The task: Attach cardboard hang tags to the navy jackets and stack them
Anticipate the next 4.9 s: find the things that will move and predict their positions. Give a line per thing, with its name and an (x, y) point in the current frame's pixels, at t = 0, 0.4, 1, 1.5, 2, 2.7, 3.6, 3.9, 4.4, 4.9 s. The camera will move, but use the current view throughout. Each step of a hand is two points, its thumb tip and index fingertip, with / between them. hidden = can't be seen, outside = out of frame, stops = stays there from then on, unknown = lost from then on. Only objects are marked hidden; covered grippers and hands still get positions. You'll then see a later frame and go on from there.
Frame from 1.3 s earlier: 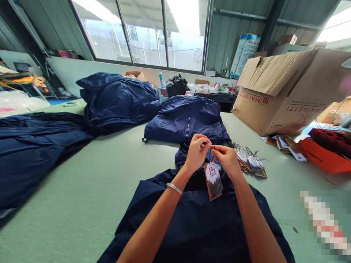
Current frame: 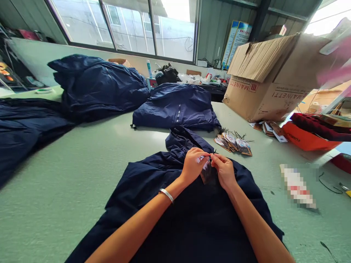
cardboard hang tag with string: (206, 170) (207, 173) (208, 172) (207, 168) (187, 170) (183, 165) (185, 166) (184, 166) (183, 166) (181, 166)
left hand: (208, 156)/(210, 156) (209, 159)/(211, 160) (209, 160)/(210, 161) (205, 164)/(196, 155) (192, 164)/(198, 156) (202, 160)/(206, 156) (205, 160)/(207, 163) stops
right hand: (211, 155)/(210, 155) (212, 157)/(210, 156) (212, 158)/(211, 157) (216, 156)/(216, 155) (218, 155)/(218, 154) (213, 157)/(213, 157) (217, 155)/(218, 155) (217, 156)/(220, 155) (219, 155)/(222, 155) (213, 162)/(210, 158)

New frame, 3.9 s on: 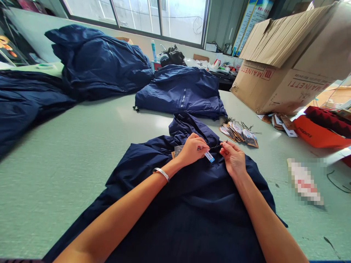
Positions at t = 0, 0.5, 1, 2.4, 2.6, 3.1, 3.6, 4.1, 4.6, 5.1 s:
cardboard hang tag with string: (186, 151) (185, 151) (183, 151) (189, 155) (190, 157) stops
right hand: (222, 143)/(226, 142) (225, 142)/(228, 143) (217, 150)/(214, 145) (218, 148)/(218, 149) (218, 147)/(218, 148) (208, 152)/(207, 149) (212, 152)/(205, 150) (211, 153)/(205, 151) (214, 151)/(212, 151) (211, 152)/(211, 150)

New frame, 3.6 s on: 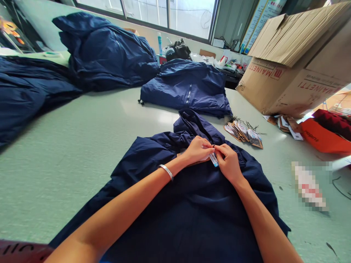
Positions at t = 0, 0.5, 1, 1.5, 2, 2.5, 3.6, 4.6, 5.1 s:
right hand: (216, 150)/(210, 148) (216, 150)/(210, 148) (219, 150)/(217, 149) (216, 150)/(215, 148) (216, 148)/(216, 145) (216, 150)/(216, 148) (215, 152)/(214, 151) (216, 150)/(216, 148) (215, 149)/(215, 148)

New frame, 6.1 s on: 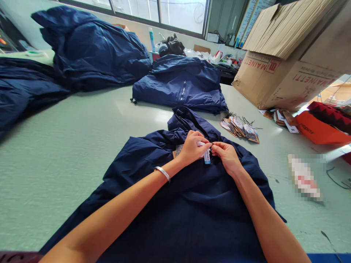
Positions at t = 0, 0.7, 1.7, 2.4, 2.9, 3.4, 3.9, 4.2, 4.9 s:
right hand: (210, 146)/(210, 145) (206, 148)/(206, 145) (206, 153)/(208, 153) (207, 148)/(209, 146) (209, 147)/(211, 145) (213, 145)/(215, 143) (213, 146)/(214, 142) (211, 146)/(212, 146) (213, 145)/(213, 147)

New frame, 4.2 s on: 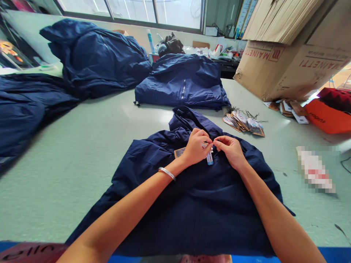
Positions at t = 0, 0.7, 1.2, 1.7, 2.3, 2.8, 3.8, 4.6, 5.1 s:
right hand: (213, 142)/(214, 142) (215, 141)/(215, 143) (214, 141)/(214, 143) (215, 142)/(217, 145) (219, 137)/(218, 144) (219, 141)/(221, 145) (215, 140)/(217, 148) (217, 142)/(222, 150) (215, 143)/(220, 151)

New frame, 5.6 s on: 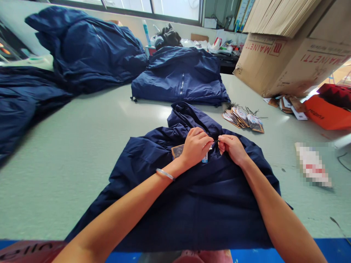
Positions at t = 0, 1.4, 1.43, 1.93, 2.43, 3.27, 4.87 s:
navy hooded jacket: (191, 180) (191, 180) (191, 180) (191, 180) (191, 181) (200, 181) (177, 74)
left hand: (214, 141)/(213, 143) (212, 142)/(210, 145) (212, 141)/(211, 143) (203, 131)/(207, 123) (170, 128)/(173, 132) (152, 154)/(152, 149) (132, 76)/(130, 66)
right hand: (218, 137)/(223, 147) (219, 134)/(224, 146) (221, 133)/(224, 146) (229, 129)/(220, 145) (220, 126)/(218, 139) (236, 161)/(235, 154) (199, 100)/(196, 96)

